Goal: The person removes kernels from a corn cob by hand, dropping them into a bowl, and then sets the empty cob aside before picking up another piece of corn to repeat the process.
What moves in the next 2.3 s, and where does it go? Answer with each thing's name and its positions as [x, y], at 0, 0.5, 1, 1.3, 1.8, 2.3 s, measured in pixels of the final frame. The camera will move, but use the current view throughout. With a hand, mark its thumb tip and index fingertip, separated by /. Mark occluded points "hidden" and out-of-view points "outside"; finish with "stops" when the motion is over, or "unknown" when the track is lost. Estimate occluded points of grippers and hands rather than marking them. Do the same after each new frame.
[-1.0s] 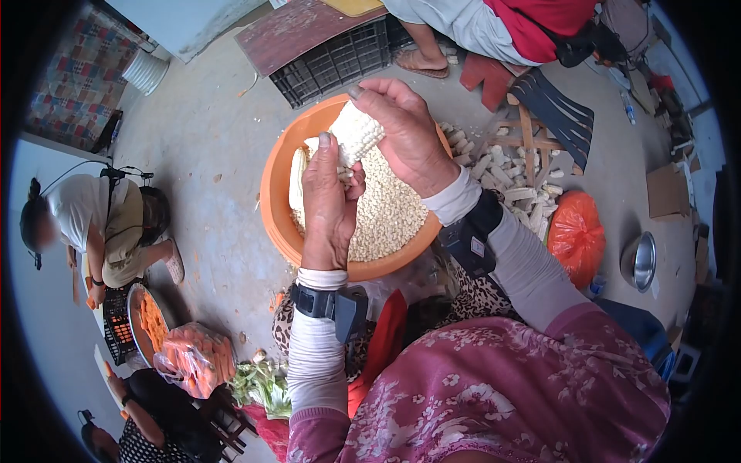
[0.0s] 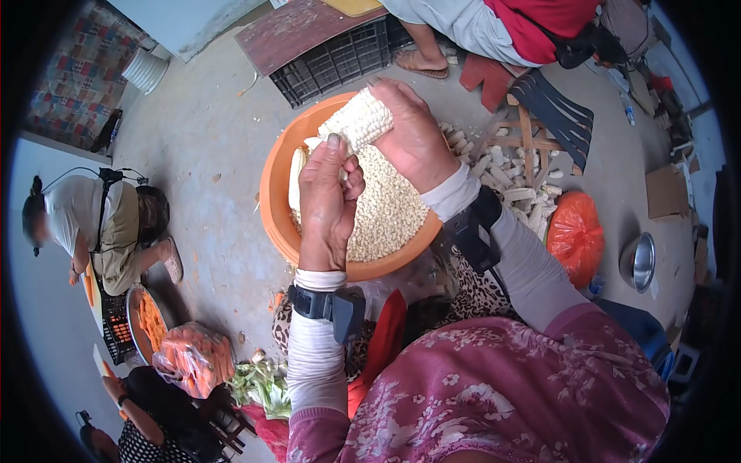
left hand: [329, 136]/[346, 142] [319, 133]/[342, 140] [324, 138]/[342, 139] [321, 132]/[318, 131] [357, 135]/[347, 142] [343, 135]/[369, 152]
right hand: [375, 85]/[373, 83] [354, 100]/[357, 91] [379, 80]/[375, 83] [373, 82]/[369, 87] [361, 86]/[355, 84] [372, 79]/[367, 84]

